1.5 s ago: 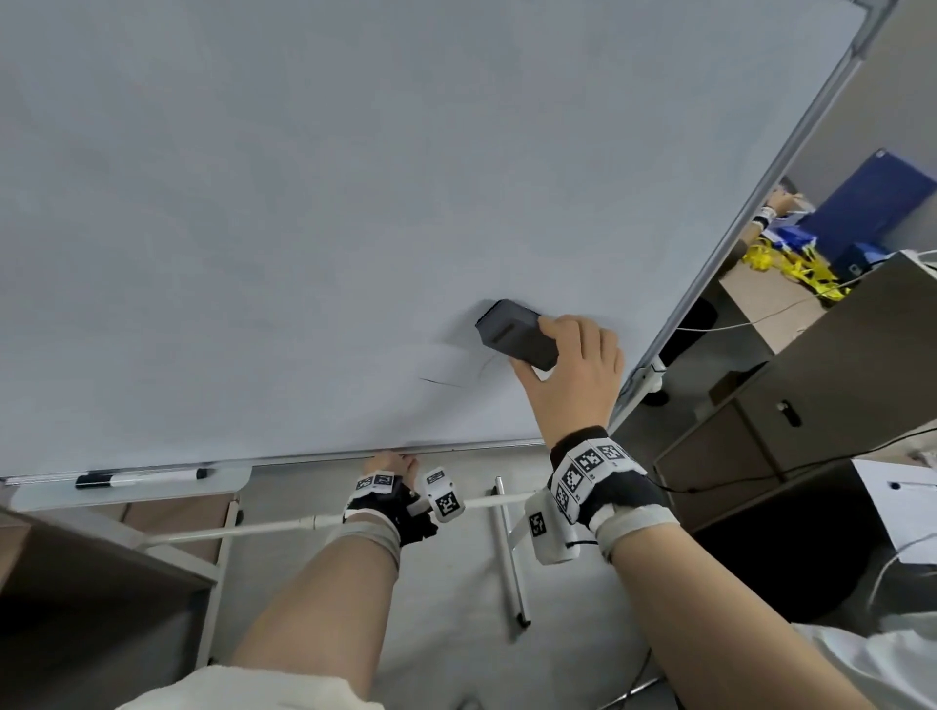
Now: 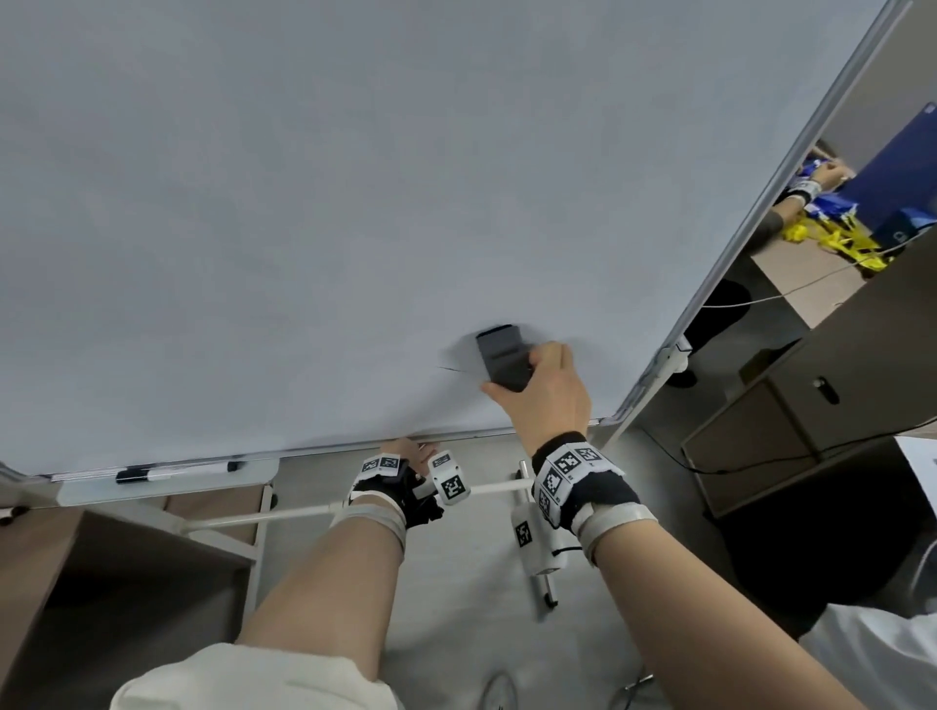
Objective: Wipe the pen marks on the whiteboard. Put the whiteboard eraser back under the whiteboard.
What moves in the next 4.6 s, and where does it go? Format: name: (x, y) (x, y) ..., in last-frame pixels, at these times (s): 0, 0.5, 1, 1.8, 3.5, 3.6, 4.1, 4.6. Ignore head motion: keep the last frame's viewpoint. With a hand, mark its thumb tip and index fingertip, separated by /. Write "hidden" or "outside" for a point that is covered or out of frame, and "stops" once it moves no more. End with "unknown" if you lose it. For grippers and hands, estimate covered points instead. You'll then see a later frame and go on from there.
dark grey whiteboard eraser: (507, 359) (448, 380) (435, 397) (574, 363) (267, 376) (267, 379) (251, 457) (211, 462)
right hand: (488, 383)/(531, 366) (446, 406)/(472, 374) (446, 422)/(453, 386) (550, 380)/(586, 372) (245, 406)/(293, 380) (244, 410)/(290, 383) (274, 462)/(265, 433) (242, 473)/(225, 439)

